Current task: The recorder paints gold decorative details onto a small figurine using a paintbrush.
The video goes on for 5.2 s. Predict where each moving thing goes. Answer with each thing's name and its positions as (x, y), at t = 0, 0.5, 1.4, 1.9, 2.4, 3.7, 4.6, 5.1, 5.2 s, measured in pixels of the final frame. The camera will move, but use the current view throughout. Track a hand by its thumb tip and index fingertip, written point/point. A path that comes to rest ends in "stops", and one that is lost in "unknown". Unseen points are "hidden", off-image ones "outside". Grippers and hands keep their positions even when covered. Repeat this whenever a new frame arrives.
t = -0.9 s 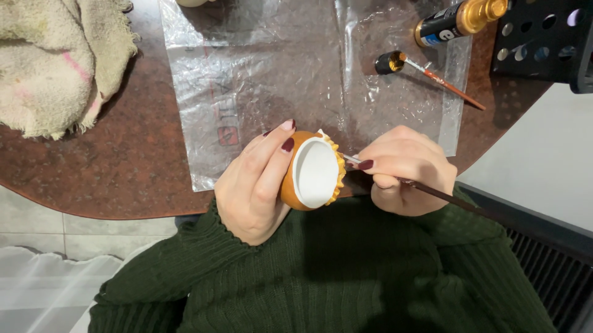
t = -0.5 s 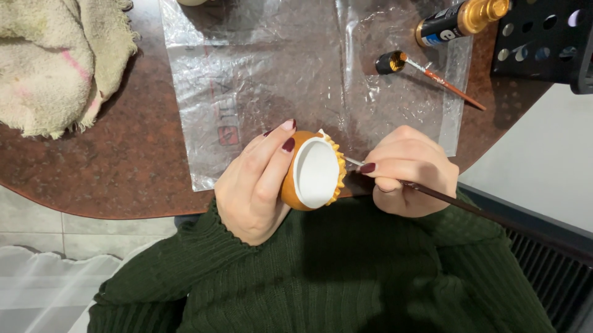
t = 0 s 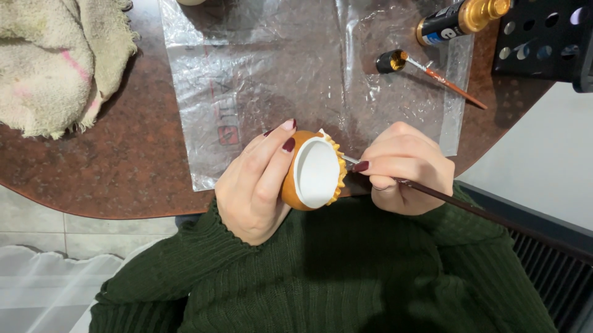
long dark brown paintbrush: (447, 198) (445, 198) (453, 193) (453, 188) (464, 187) (452, 224) stops
right hand: (367, 181)/(367, 164) (366, 183)/(366, 166) (372, 183)/(371, 165) (373, 178)/(372, 163) (377, 176)/(376, 161) (370, 183)/(373, 178) stops

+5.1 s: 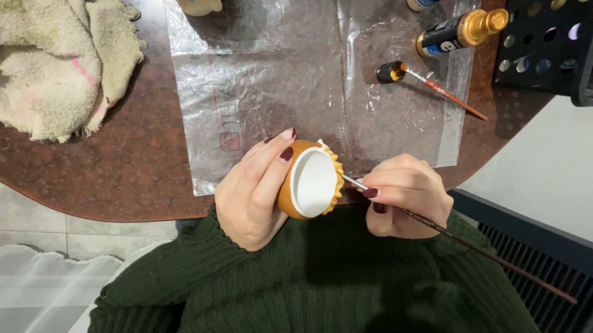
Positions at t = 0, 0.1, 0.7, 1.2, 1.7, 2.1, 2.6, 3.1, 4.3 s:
small orange figurine pot with gold trim: (310, 179) (310, 180) (309, 180) (300, 199) (304, 190) (305, 188) (302, 182) (297, 176) (297, 175)
long dark brown paintbrush: (451, 235) (451, 235) (485, 225) outside outside outside (499, 220) (438, 255) (436, 254)
left hand: (315, 173)/(284, 153) (314, 170)/(285, 153) (315, 171)/(283, 153) (315, 197)/(288, 169) (314, 189)/(290, 157) (311, 187)/(286, 159) (299, 175)/(277, 152) (295, 173)/(272, 146) (298, 173)/(273, 147)
right hand: (370, 193)/(371, 188) (371, 193)/(372, 189) (415, 187)/(423, 184) outside outside outside (406, 206)/(427, 187) (363, 212)/(381, 203) (358, 212)/(380, 208)

